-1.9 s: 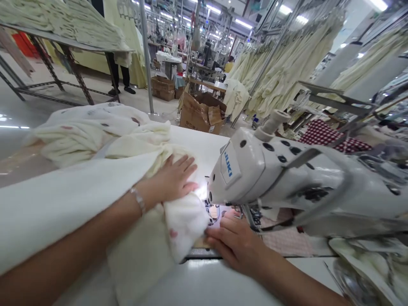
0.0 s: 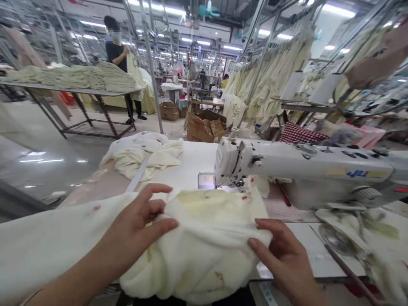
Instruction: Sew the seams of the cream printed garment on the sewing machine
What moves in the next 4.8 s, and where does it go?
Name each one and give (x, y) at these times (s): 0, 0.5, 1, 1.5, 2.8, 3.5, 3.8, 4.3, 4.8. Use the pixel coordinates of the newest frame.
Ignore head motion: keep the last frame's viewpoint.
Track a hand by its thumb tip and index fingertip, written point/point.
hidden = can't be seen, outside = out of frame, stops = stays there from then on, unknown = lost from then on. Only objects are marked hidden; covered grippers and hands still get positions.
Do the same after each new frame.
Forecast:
cream printed garment: (188, 242) (173, 235) (147, 244) (174, 233) (185, 217) (173, 189) (170, 181) (159, 228) (159, 233)
right hand: (251, 240)/(256, 234) (260, 220)/(263, 231) (208, 298)/outside (235, 264)/(231, 265) (239, 248)/(236, 250) (226, 210)/(223, 213) (225, 199)/(219, 199) (234, 281)/(234, 288) (225, 276)/(239, 284)

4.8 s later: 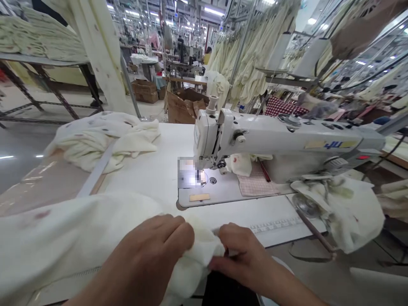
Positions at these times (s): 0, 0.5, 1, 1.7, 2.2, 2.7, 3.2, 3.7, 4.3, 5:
cream printed garment: (121, 234) (113, 242) (133, 252) (143, 236) (139, 228) (141, 226) (141, 220) (147, 212) (155, 206) (160, 197)
left hand: (170, 243)/(178, 259) (199, 244)/(198, 255) (158, 187)/(161, 197) (159, 181)/(159, 177) (176, 192)/(189, 186) (184, 178)/(191, 178) (196, 217)/(198, 198) (201, 197)/(199, 184) (191, 198)/(199, 200) (193, 179)/(192, 184)
right hand: (205, 264)/(220, 267) outside/(200, 273) outside/(192, 293) (195, 229)/(193, 223) (195, 230)/(191, 221) (197, 228)/(191, 218) (204, 190)/(203, 191) (213, 176)/(214, 176) (208, 222)/(205, 219) (204, 196)/(202, 194)

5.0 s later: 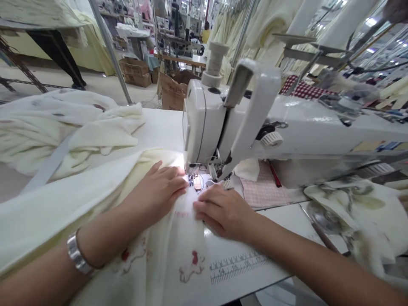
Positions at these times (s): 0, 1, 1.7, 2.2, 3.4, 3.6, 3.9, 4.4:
cream printed garment: (134, 217) (127, 192) (121, 190) (120, 189) (124, 184) (126, 180) (125, 174) (108, 216)
left hand: (184, 187)/(182, 192) (178, 169)/(183, 165) (175, 199)/(176, 206) (176, 206)/(175, 216) (188, 201)/(190, 206) (189, 198)/(188, 204) (186, 179)/(182, 186) (182, 209)/(184, 215)
right hand: (198, 214)/(196, 209) (206, 202)/(195, 197) (197, 209)/(192, 210) (192, 206)/(193, 211) (210, 179)/(203, 185) (203, 191)/(205, 190) (205, 182)/(205, 183) (191, 219)/(191, 220)

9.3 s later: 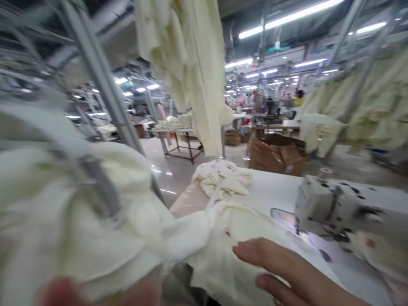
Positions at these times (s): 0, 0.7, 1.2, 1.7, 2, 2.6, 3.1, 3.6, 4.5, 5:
cream printed garment: (233, 242) (233, 242) (233, 242) (244, 246) (238, 248) (252, 249) (238, 235) (248, 235) (256, 234) (265, 236)
rounded cream fabric piece: hidden hidden hidden outside outside outside outside (304, 303) (307, 301) (313, 304)

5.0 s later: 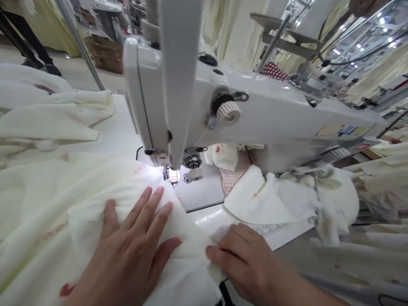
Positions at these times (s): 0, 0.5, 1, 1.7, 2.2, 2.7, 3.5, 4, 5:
cream printed garment: (89, 217) (56, 199) (25, 204) hidden hidden hidden hidden hidden (48, 245)
rounded cream fabric piece: (169, 251) (123, 215) (144, 227) (143, 289) outside (111, 259) hidden hidden hidden
left hand: (171, 236)/(171, 208) (152, 173)/(160, 159) (150, 187)/(151, 167) outside unknown
right hand: (222, 255)/(210, 252) (173, 207)/(165, 205) (169, 220)/(173, 220) (228, 250)/(209, 263) outside/(189, 296) (230, 270)/(246, 259) unknown

